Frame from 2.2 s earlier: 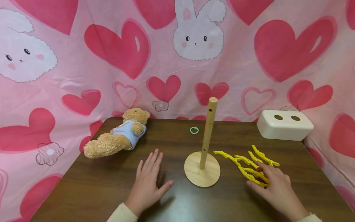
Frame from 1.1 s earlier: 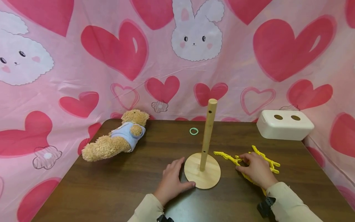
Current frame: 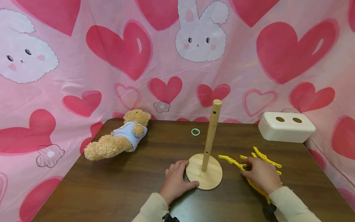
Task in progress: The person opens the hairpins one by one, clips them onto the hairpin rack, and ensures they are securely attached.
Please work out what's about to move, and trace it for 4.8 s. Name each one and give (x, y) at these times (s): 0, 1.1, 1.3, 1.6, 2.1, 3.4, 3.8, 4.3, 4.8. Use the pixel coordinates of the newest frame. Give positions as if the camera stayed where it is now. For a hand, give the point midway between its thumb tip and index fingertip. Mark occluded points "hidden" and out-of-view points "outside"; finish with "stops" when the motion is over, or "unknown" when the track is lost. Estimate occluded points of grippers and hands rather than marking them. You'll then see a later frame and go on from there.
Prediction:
yellow hair clip: (233, 162) (232, 162) (233, 162) (232, 163) (232, 161) (207, 169) stops
right hand: (243, 171) (241, 167) (241, 169) (244, 171) (243, 166) (218, 177) (216, 175) (216, 173) (223, 178)

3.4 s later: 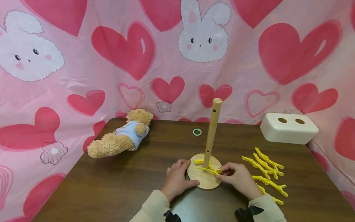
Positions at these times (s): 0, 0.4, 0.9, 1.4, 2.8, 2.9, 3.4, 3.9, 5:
yellow hair clip: (270, 183) (270, 183) (270, 183) (270, 183) (270, 183) (270, 183) (268, 174) (256, 172) (221, 169)
right hand: (219, 177) (218, 175) (218, 173) (224, 177) (283, 190) (284, 191) (283, 186) (270, 182) (233, 179)

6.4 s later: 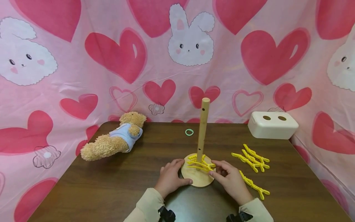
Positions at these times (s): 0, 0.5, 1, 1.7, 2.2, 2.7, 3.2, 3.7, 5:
yellow hair clip: (246, 160) (246, 160) (246, 160) (246, 160) (246, 161) (245, 163) (245, 162) (236, 160) (208, 160)
right hand: (210, 169) (214, 169) (225, 172) (246, 167) (250, 169) (252, 171) (256, 168) (250, 168) (223, 167)

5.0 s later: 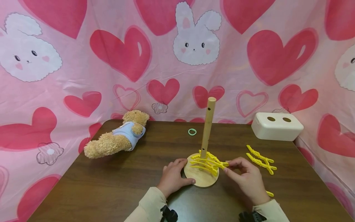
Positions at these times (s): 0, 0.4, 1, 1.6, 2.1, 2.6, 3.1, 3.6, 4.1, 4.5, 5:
yellow hair clip: (256, 186) (256, 186) (256, 186) (256, 186) (256, 186) (256, 186) (256, 186) (254, 184) (253, 185) (252, 184) (251, 179)
right hand: (227, 168) (222, 166) (219, 168) (218, 166) (231, 162) (250, 161) (259, 179) (264, 190) stops

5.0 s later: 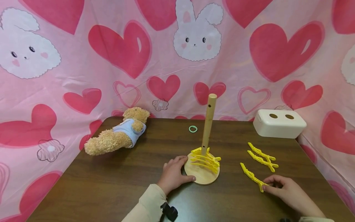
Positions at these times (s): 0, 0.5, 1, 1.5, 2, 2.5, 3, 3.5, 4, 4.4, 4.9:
yellow hair clip: (252, 177) (254, 168) (254, 167) (248, 164) (248, 163) (241, 159) (228, 157) (213, 153) (207, 153) stops
right hand: (264, 188) (265, 176) (265, 176) (261, 176) (261, 174) (256, 171) (241, 169) (227, 164) (220, 162) (220, 161) (228, 159)

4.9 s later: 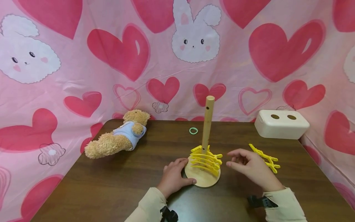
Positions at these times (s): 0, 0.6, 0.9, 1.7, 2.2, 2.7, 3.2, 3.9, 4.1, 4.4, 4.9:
yellow hair clip: (262, 163) (262, 163) (262, 163) (262, 163) (262, 162) (260, 162) (260, 163) (262, 164) (260, 163) (257, 165) (255, 170)
right hand: (228, 161) (250, 160) (260, 160) (281, 164) (281, 166) (280, 168) (277, 169) (276, 171) (276, 169) (274, 172) (269, 174)

